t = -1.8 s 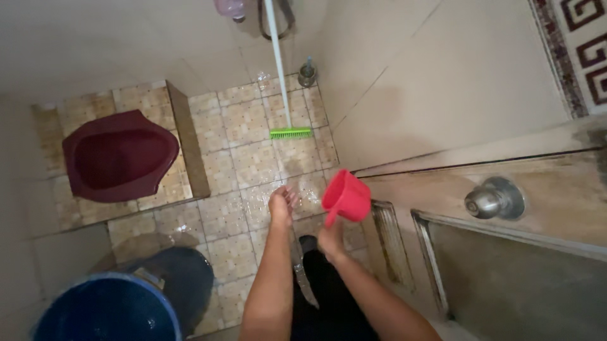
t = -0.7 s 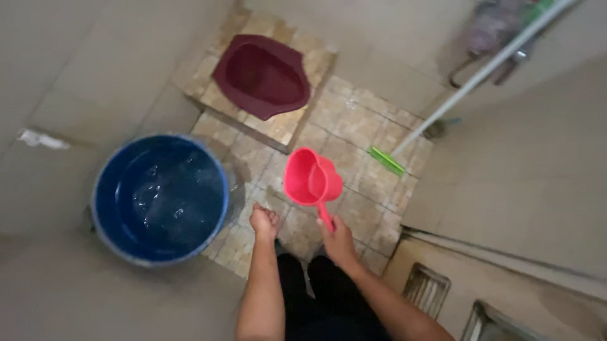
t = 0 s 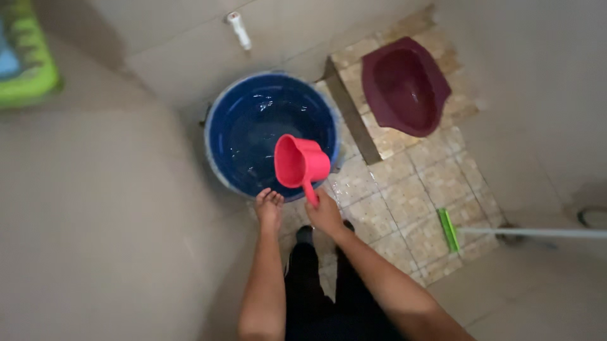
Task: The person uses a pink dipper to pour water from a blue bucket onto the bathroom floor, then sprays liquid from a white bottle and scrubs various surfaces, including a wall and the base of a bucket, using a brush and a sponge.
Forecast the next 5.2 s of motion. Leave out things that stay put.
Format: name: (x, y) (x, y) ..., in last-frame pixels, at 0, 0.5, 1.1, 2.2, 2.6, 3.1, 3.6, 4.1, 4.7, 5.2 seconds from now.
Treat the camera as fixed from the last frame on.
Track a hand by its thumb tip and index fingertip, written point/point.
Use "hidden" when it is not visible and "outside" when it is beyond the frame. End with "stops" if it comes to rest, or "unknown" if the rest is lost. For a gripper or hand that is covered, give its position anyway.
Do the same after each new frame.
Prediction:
pink plastic dipper: (301, 163) (300, 154) (279, 163) (420, 284) (450, 314) (507, 294) (490, 243) (369, 201) (299, 154) (302, 159)
left hand: (269, 191)/(268, 186) (265, 213)/(264, 209) (280, 214)/(280, 211) (365, 208)/(367, 206) (418, 244)/(417, 243) (466, 249)/(470, 255) (411, 211)/(410, 226) (320, 190)/(319, 182) (254, 181)/(256, 178) (262, 217)/(262, 214)
right hand: (309, 202)/(313, 195) (304, 183)/(305, 175) (298, 179)/(303, 184) (406, 289)/(407, 294) (423, 335)/(428, 333) outside (463, 299)/(457, 300) (373, 236)/(368, 236) (296, 177)/(301, 171) (302, 182)/(305, 177)

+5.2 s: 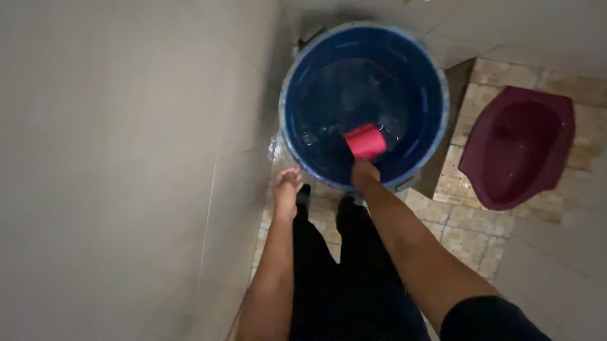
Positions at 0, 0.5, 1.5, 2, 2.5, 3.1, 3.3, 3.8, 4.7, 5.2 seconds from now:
pink plastic dipper: (365, 142) (337, 132) (277, 254) (284, 211) (285, 185) (356, 153) (371, 133) (369, 122) stops
left hand: (292, 173)/(294, 170) (277, 207)/(275, 202) outside (266, 340)/(261, 332) (280, 248)/(283, 235) (305, 200)/(317, 210) (329, 196)/(334, 194) (387, 189)/(398, 176) (497, 317)/(506, 316) outside
right hand: (350, 166)/(355, 162) (348, 166)/(353, 173) outside (317, 321)/(317, 308) (360, 340)/(360, 335) (389, 228)/(395, 219) (395, 207)/(406, 196) (432, 219)/(434, 200) outside outside

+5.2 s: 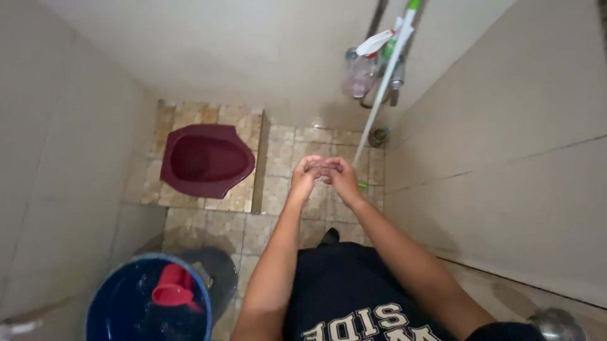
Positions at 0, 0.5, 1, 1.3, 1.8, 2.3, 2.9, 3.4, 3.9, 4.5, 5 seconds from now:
long-handled green and white scrub brush: (381, 93) (381, 93) (378, 109) (381, 107) (383, 110) (378, 147) (362, 197) (335, 208) (327, 236) (307, 283) (283, 253)
clear spray bottle with white trigger: (363, 66) (363, 66) (359, 80) (361, 80) (360, 82) (332, 108) (301, 194) (278, 222) (254, 258) (238, 309) (245, 312)
left hand: (317, 168)/(319, 158) (354, 107)/(350, 99) (375, 70)/(364, 43) (377, 58)/(372, 35) (374, 58)/(377, 39) (350, 83)/(349, 71) (311, 180)/(309, 172) (279, 213)/(276, 208) (246, 256)/(243, 254) (223, 317)/(219, 315) (228, 324)/(218, 320)
right hand: (330, 171)/(327, 163) (369, 134)/(368, 126) (382, 79)/(399, 69) (387, 64)/(402, 62) (389, 61)/(399, 59) (382, 117)/(384, 117) (371, 180)/(366, 192) (334, 215)/(329, 201) (319, 268)/(319, 266) (294, 336)/(285, 326) (282, 302)/(273, 287)

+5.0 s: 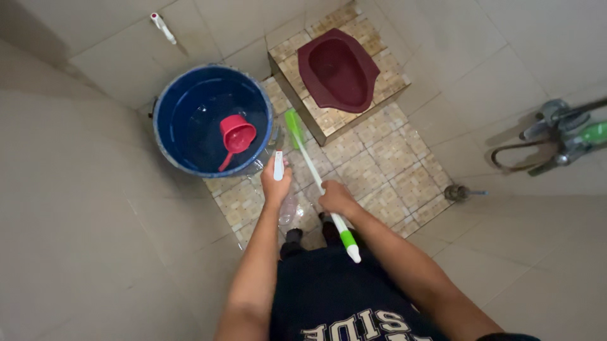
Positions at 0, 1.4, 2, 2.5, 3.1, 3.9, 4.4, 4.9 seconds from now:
long-handled green and white scrub brush: (321, 185) (324, 148) (325, 142) (333, 150) (330, 154) (299, 148) (304, 115) (315, 94)
clear spray bottle with white trigger: (282, 182) (295, 169) (300, 167) (307, 166) (300, 166) (285, 124) (274, 120) (282, 114)
left hand: (287, 169)/(284, 160) (298, 158)/(293, 147) (304, 156)/(298, 145) (310, 155)/(305, 146) (303, 155)/(297, 144) (292, 114)/(287, 105) (276, 109)/(271, 99) (284, 102)/(278, 93)
right hand: (325, 199)/(323, 186) (332, 162)/(330, 151) (331, 156)/(329, 141) (336, 159)/(331, 163) (335, 156)/(327, 156) (298, 143)/(295, 147) (323, 188)/(327, 173) (319, 121)/(336, 118)

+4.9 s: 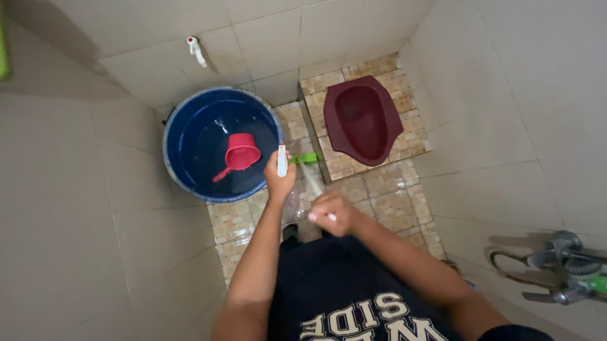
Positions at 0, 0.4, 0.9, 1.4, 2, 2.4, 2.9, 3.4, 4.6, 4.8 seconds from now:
long-handled green and white scrub brush: (315, 188) (313, 181) (317, 182) (336, 180) (366, 206) (352, 233) (327, 183) (329, 185) (339, 241) (347, 237)
clear spray bottle with white trigger: (285, 175) (285, 176) (284, 178) (282, 179) (294, 169) (296, 168) (286, 174) (286, 176) (290, 210) (299, 228)
left hand: (290, 164)/(286, 153) (289, 163)/(285, 152) (287, 165)/(283, 154) (285, 165)/(281, 154) (300, 155)/(297, 142) (303, 155)/(300, 143) (294, 161)/(291, 148) (294, 165)/(292, 152) (298, 199)/(297, 187) (306, 215)/(304, 202)
right hand: (311, 218)/(330, 219) (312, 206)/(330, 209) (317, 216)/(338, 214) (349, 195)/(364, 206) (392, 261)/(418, 270) (364, 318)/(398, 324) (317, 237)/(342, 244) (332, 235)/(350, 247) (333, 317)/(352, 321) (345, 310)/(363, 314)

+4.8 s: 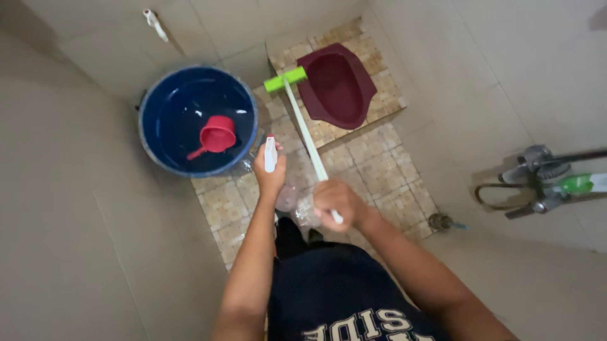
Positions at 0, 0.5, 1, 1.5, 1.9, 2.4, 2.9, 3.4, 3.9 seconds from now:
long-handled green and white scrub brush: (309, 142) (319, 190) (311, 174) (296, 166) (286, 193) (268, 185) (269, 183) (265, 205) (252, 161)
clear spray bottle with white trigger: (276, 170) (281, 184) (278, 198) (279, 190) (264, 185) (253, 189) (256, 191) (256, 194) (242, 197)
left hand: (280, 157)/(277, 145) (285, 170)/(282, 159) (283, 184)/(277, 170) (283, 177)/(281, 166) (269, 173)/(266, 159) (257, 175)/(256, 162) (263, 178)/(261, 164) (262, 180)/(260, 166) (248, 184)/(246, 172)
right hand: (318, 211)/(335, 211) (328, 266)/(348, 264) (317, 244)/(332, 243) (306, 238)/(318, 239) (283, 266)/(301, 266) (263, 256)/(279, 256) (267, 255)/(280, 254) (256, 276)/(274, 278) (257, 224)/(270, 225)

